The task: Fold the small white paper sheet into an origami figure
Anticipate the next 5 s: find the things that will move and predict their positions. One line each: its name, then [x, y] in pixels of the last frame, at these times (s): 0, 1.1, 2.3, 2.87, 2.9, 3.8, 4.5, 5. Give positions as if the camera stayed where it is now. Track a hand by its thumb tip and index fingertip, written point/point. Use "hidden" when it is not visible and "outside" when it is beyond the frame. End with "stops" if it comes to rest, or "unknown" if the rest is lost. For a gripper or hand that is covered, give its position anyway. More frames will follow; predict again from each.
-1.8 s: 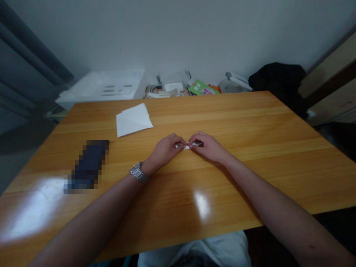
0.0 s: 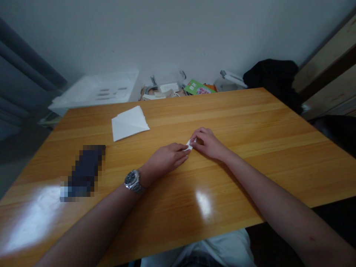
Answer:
left hand: [187, 158]/[191, 154] [187, 159]/[192, 155] [185, 160]/[192, 155] [185, 158]/[190, 155] [185, 157]/[190, 155] [183, 154]/[188, 148] [184, 152]/[185, 151] [183, 150]/[184, 150]
right hand: [191, 143]/[191, 143] [190, 145]/[191, 142] [194, 141]/[194, 139] [194, 141]/[194, 138] [194, 141]/[194, 138] [194, 144]/[190, 142] [190, 150]/[187, 151] [190, 149]/[188, 151]

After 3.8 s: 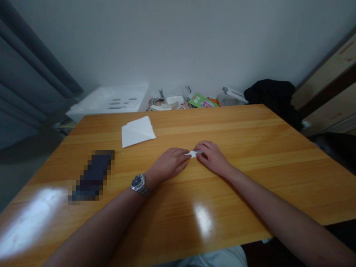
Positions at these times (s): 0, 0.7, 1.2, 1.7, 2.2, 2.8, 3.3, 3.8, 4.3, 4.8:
left hand: [187, 163]/[192, 158] [188, 161]/[189, 160] [187, 159]/[188, 160] [187, 158]/[188, 156] [187, 158]/[188, 158] [188, 159]/[188, 159] [188, 159]/[188, 159] [189, 159]/[189, 159] [187, 155]/[187, 157] [186, 154]/[186, 156]
right hand: [198, 155]/[194, 152] [194, 160]/[191, 160] [194, 159]/[192, 161] [193, 158]/[191, 159] [193, 159]/[191, 157] [193, 158]/[193, 159] [192, 159]/[193, 159] [191, 158]/[192, 159] [194, 155]/[194, 156] [196, 154]/[197, 154]

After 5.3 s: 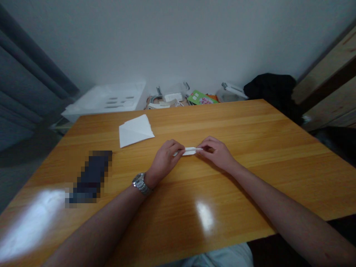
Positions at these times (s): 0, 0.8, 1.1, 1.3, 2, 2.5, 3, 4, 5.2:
left hand: [184, 151]/[185, 152] [182, 149]/[182, 149] [183, 150]/[184, 151] [184, 151]/[184, 151] [185, 151]/[186, 153] [189, 156]/[189, 156] [190, 156]/[189, 157] [188, 155]/[188, 155] [187, 155]/[187, 156]
right hand: [197, 151]/[197, 150] [205, 144]/[204, 144] [201, 151]/[200, 148] [202, 149]/[201, 149] [201, 150]/[201, 151] [195, 154]/[194, 155] [194, 156]/[193, 155] [195, 155]/[193, 153] [196, 154]/[195, 155]

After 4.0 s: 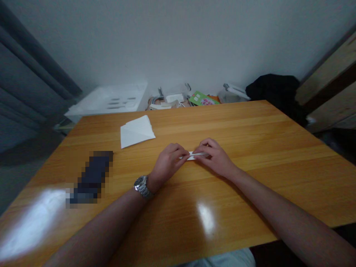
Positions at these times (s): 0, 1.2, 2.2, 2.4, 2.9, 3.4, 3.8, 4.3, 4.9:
left hand: [189, 157]/[189, 157] [188, 156]/[188, 157] [189, 158]/[190, 158] [188, 157]/[189, 157] [188, 157]/[188, 158] [189, 159]/[188, 158] [192, 160]/[188, 158] [189, 159]/[189, 158] [191, 164]/[193, 159]

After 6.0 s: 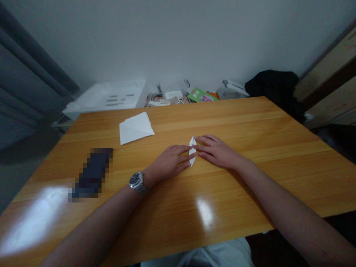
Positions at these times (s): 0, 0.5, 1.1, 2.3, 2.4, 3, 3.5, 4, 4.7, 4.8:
left hand: [190, 164]/[197, 156] [190, 170]/[197, 160] [192, 172]/[200, 161] [192, 172]/[200, 162] [192, 173]/[200, 164] [191, 176]/[200, 165] [192, 174]/[198, 163] [191, 169]/[196, 162] [186, 157]/[191, 153] [185, 157]/[191, 152]
right hand: [200, 154]/[191, 147] [200, 153]/[191, 144] [198, 151]/[191, 141] [197, 148]/[193, 137] [197, 147]/[193, 137] [197, 148]/[192, 137] [197, 148]/[192, 138] [199, 151]/[190, 149] [197, 155]/[188, 150] [196, 155]/[189, 153]

